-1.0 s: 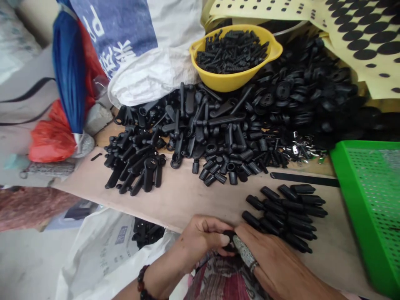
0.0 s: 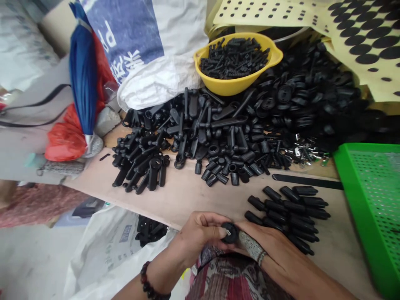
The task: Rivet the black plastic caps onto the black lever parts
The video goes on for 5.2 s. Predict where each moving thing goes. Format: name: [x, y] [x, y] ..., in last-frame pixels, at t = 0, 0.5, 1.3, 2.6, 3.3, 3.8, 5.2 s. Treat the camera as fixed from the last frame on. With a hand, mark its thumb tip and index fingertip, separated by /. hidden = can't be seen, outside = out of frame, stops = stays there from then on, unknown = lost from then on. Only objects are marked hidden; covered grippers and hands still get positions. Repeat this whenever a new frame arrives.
black round plastic cap with stem: [229, 233] [227, 234] [229, 236] [235, 237] [233, 235] [251, 221] [324, 190]
left hand: [233, 234]/[233, 226] [228, 234]/[228, 225] [231, 236]/[232, 227] [241, 235]/[241, 228] [243, 238]/[241, 233] [265, 224]/[259, 218] [289, 193]/[301, 188]
right hand: [258, 253]/[229, 231] [258, 254]/[228, 226] [259, 257]/[232, 225] [264, 259]/[240, 245] [262, 258]/[239, 245] [279, 244]/[252, 221] [339, 197]/[322, 189]

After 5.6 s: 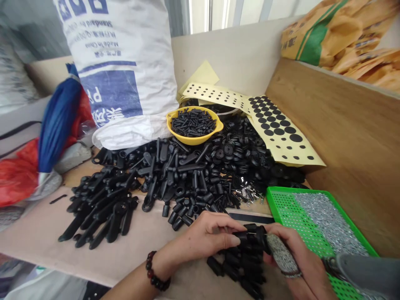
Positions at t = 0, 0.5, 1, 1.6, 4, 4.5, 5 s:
black round plastic cap with stem: [260, 240] [255, 242] [260, 239] [261, 240] hidden hidden [261, 228]
black plastic lever part: hidden hidden hidden hidden hidden [205, 189] [236, 223]
left hand: [243, 241]/[250, 236] [245, 244]/[253, 239] [247, 242]/[259, 237] [250, 235]/[256, 235] [187, 172]/[194, 170] [205, 194]/[210, 179] [242, 240]/[254, 211]
right hand: [270, 246]/[261, 234] [267, 251]/[260, 239] [267, 238]/[259, 241] [263, 234]/[259, 254] unknown

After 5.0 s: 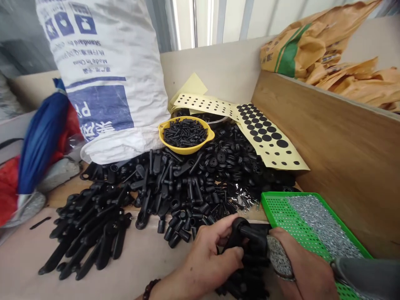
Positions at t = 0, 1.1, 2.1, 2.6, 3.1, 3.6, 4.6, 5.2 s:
black round plastic cap with stem: [261, 241] [269, 242] [258, 265] hidden hidden hidden hidden hidden
black plastic lever part: [235, 237] [261, 256] [244, 264] [259, 236] [270, 220] [270, 221] [273, 216] [274, 217]
grey electric screwdriver: [372, 277] [372, 277] [372, 277] [372, 277] [392, 221] outside [386, 180] outside
left hand: [242, 256]/[251, 223] [263, 278]/[260, 229] [249, 278]/[261, 259] [262, 245]/[265, 236] [277, 220]/[281, 223] stops

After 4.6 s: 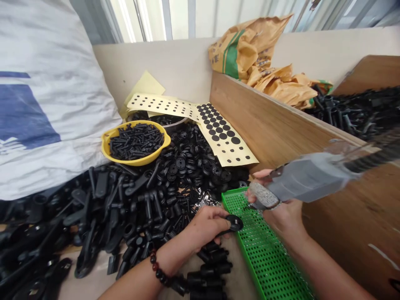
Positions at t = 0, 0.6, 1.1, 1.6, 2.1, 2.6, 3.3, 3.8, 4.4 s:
grey electric screwdriver: [303, 181] [333, 221] [336, 232] [334, 230] [380, 204] [297, 183] [300, 187] [346, 196] [317, 231]
right hand: [257, 186]/[260, 177] [319, 207]/[287, 196] [326, 209]/[289, 203] [308, 219]/[279, 215] [302, 201]/[276, 190] [252, 188]/[255, 179] [251, 189]/[256, 181] [296, 191]/[275, 182] [313, 214]/[277, 205]

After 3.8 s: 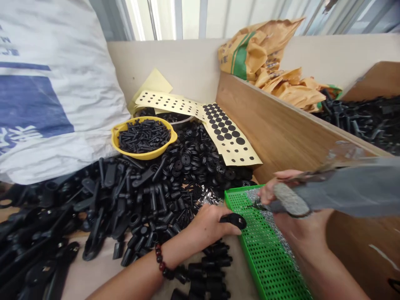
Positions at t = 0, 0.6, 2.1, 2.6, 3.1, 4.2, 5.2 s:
grey electric screwdriver: [347, 190] [313, 219] hidden hidden [265, 267] stops
left hand: [241, 231]/[244, 224] [243, 234]/[238, 229] outside [54, 241]/[67, 224] [177, 246]/[179, 249] [189, 250]/[192, 250] [194, 252]/[192, 252]
right hand: [299, 185]/[279, 178] [315, 205]/[281, 196] unknown

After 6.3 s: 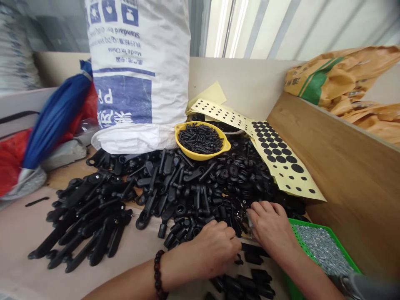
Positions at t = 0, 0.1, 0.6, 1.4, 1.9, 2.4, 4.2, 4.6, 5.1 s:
black round plastic cap: hidden hidden hidden [238, 241] [238, 245] hidden [243, 242] [245, 247] [239, 255]
thin metal tweezers: hidden hidden hidden hidden hidden [257, 242] [260, 252] [257, 251] [258, 268]
left hand: [234, 257]/[230, 253] [235, 248]/[230, 247] [236, 226]/[238, 222] [242, 234]/[237, 235] [242, 243]/[239, 245] [233, 253]/[234, 259] [244, 234]/[247, 236] [255, 263]/[251, 239] [244, 251]/[245, 248]
right hand: [254, 218]/[249, 218] [261, 218]/[254, 216] [263, 217]/[259, 218] [249, 259]/[239, 263] [248, 258]/[244, 270] [275, 257]/[264, 267] [277, 278]/[268, 286] [266, 276]/[261, 284] outside/[269, 290]

